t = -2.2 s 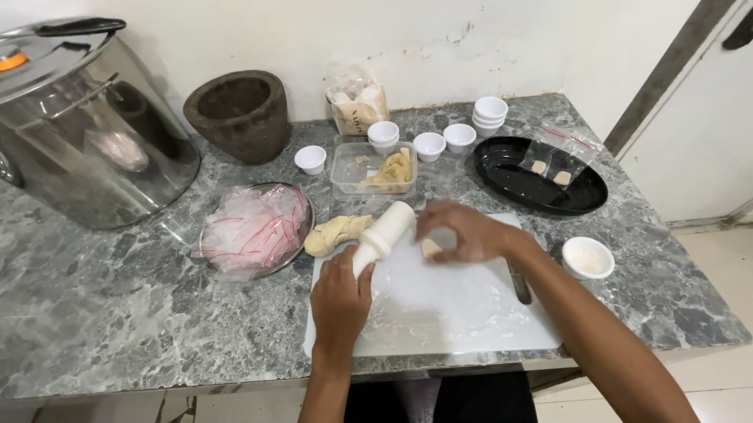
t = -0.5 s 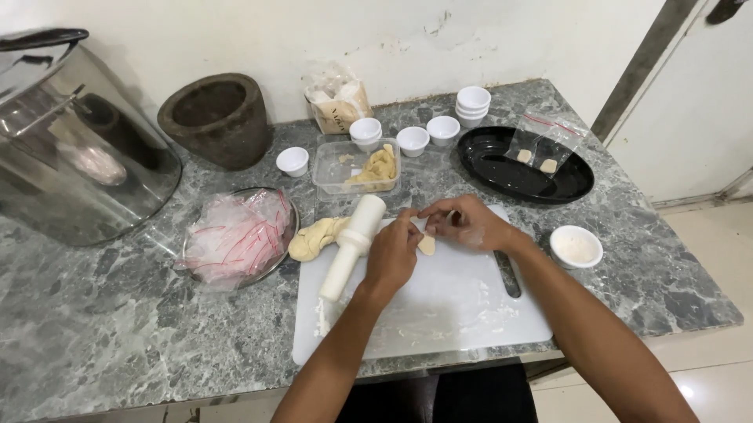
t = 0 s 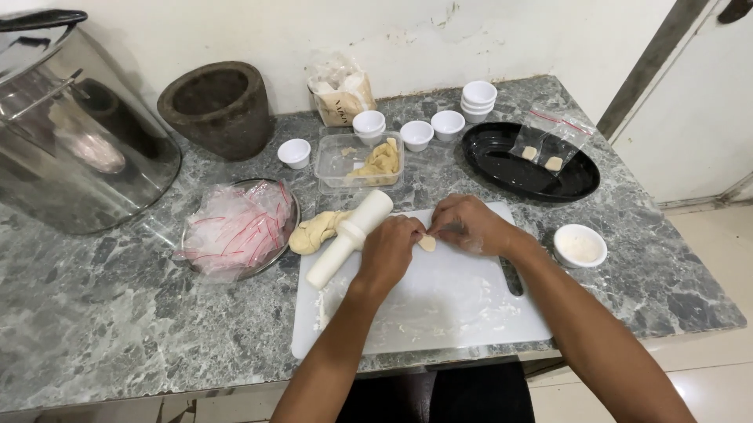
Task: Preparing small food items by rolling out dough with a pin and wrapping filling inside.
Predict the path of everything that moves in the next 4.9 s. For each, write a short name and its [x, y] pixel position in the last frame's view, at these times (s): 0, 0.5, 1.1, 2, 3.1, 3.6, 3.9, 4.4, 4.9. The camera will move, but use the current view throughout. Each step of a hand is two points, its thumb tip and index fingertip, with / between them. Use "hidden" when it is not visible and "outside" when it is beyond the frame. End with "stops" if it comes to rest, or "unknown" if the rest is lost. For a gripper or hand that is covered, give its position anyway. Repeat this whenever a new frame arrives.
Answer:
left hand: [417, 236]/[420, 233] [411, 246]/[417, 244] [413, 242]/[419, 241] [415, 225]/[409, 226] [416, 235]/[415, 237] [405, 246]/[415, 247] [409, 253]/[417, 251] [412, 247]/[410, 248] [410, 253]/[410, 252]
right hand: [443, 238]/[431, 233] [460, 238]/[431, 237] [457, 234]/[435, 233] [445, 227]/[434, 216] [428, 244]/[423, 235] [452, 244]/[429, 244] [460, 234]/[430, 234] [449, 242]/[429, 242] [441, 245]/[430, 234]

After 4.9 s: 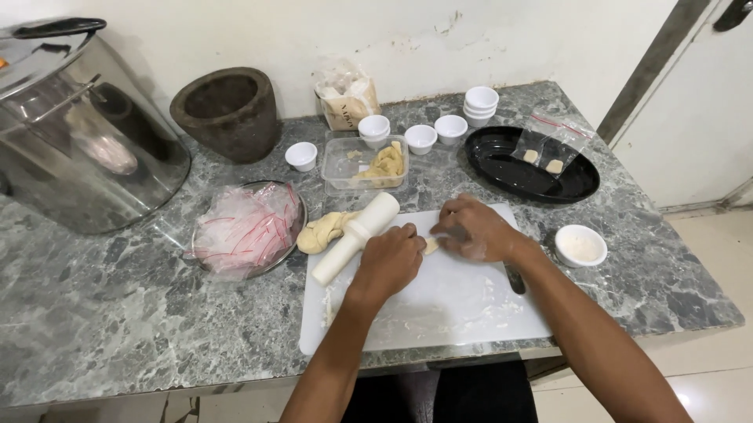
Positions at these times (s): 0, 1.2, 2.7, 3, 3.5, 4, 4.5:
right hand: [446, 243]/[436, 233] [434, 245]/[425, 229] [452, 252]/[433, 250] [444, 251]/[435, 241] [436, 256]/[434, 250] [445, 255]/[434, 251] [451, 251]/[435, 251]

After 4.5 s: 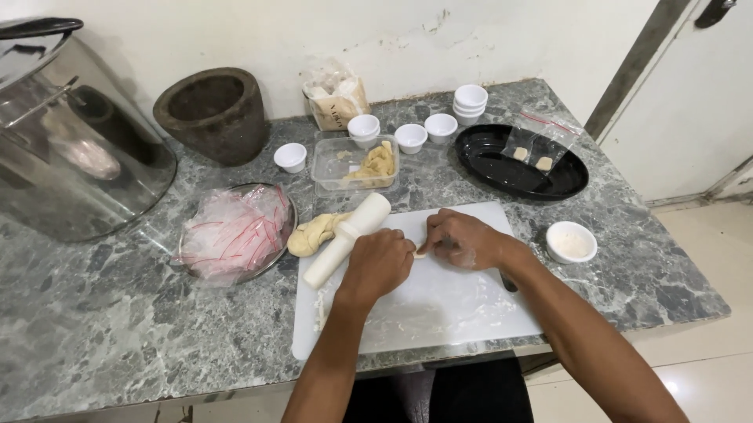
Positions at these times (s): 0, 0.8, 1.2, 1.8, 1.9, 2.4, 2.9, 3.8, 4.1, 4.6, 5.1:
left hand: [407, 252]/[406, 257] [400, 236]/[403, 234] [411, 247]/[404, 250] [417, 249]/[417, 246] [417, 247]/[416, 246] [408, 256]/[422, 253] [413, 254]/[420, 249] [412, 249]/[419, 243] [411, 256]/[419, 248] [410, 256]/[410, 257] [409, 256]/[418, 246]
right hand: [443, 251]/[428, 251] [432, 240]/[416, 231] [430, 246]/[426, 239] [435, 244]/[425, 238] [433, 243]/[427, 239] [434, 248]/[426, 244] [437, 247]/[427, 246] [456, 232]/[442, 231] [445, 246]/[438, 239] [449, 242]/[430, 243] [457, 231]/[434, 232]

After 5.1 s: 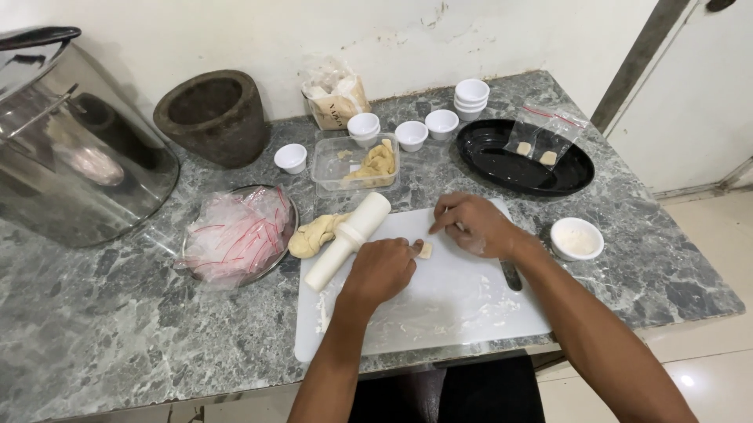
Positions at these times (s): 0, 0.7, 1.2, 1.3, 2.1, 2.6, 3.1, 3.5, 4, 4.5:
left hand: [408, 257]/[417, 246] [410, 259]/[410, 263] [409, 259]/[413, 260] [412, 261]/[419, 261] [407, 256]/[419, 256] [406, 257]/[416, 257] [412, 260]/[410, 264] [412, 258]/[415, 258] [407, 261]/[423, 256] [407, 258]/[417, 258]
right hand: [456, 231]/[433, 233] [437, 254]/[431, 245] [431, 252]/[433, 247] [433, 250]/[432, 247] [432, 247]/[430, 245] [432, 254]/[430, 245] [430, 254]/[431, 245] [437, 240]/[429, 238] [431, 246]/[431, 241] [427, 236]/[434, 238]

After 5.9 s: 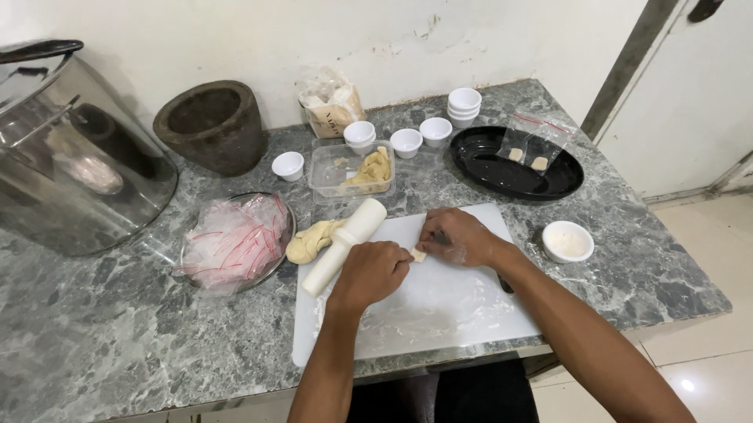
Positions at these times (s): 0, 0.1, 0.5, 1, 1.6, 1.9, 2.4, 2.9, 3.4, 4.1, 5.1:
left hand: [402, 261]/[408, 263] [402, 262]/[409, 262] [406, 256]/[408, 257] [397, 246]/[402, 240] [410, 249]/[404, 254] [408, 249]/[401, 254] [408, 249]/[400, 260] [405, 251]/[397, 262] [399, 253]/[403, 252] [406, 261]/[412, 263] [396, 251]/[399, 249]
right hand: [424, 246]/[426, 245] [425, 243]/[428, 243] [424, 261]/[421, 247] [419, 262]/[416, 253] [422, 249]/[413, 245] [419, 251]/[415, 245] [416, 261]/[416, 252] [417, 256]/[415, 239] [419, 261]/[415, 253] [417, 253]/[417, 250] [420, 244]/[415, 238]

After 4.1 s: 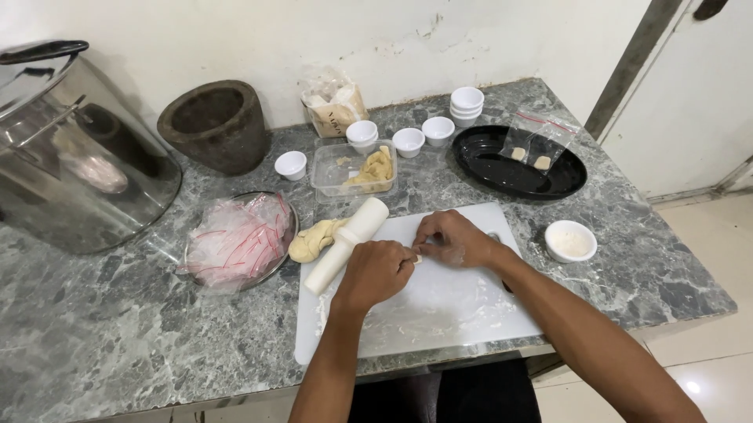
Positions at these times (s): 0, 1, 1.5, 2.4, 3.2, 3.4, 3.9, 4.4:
left hand: [408, 260]/[414, 262] [399, 250]/[402, 248] [402, 253]/[408, 251] [403, 254]/[404, 254] [397, 244]/[398, 245] [398, 244]/[399, 245] [398, 244]/[398, 248] [400, 248]/[400, 252]
right hand: [419, 252]/[419, 250] [422, 244]/[418, 237] [424, 252]/[419, 247] [418, 252]/[412, 246] [416, 268]/[414, 254] [419, 271]/[415, 254] [420, 265]/[416, 258] [421, 275]/[417, 259]

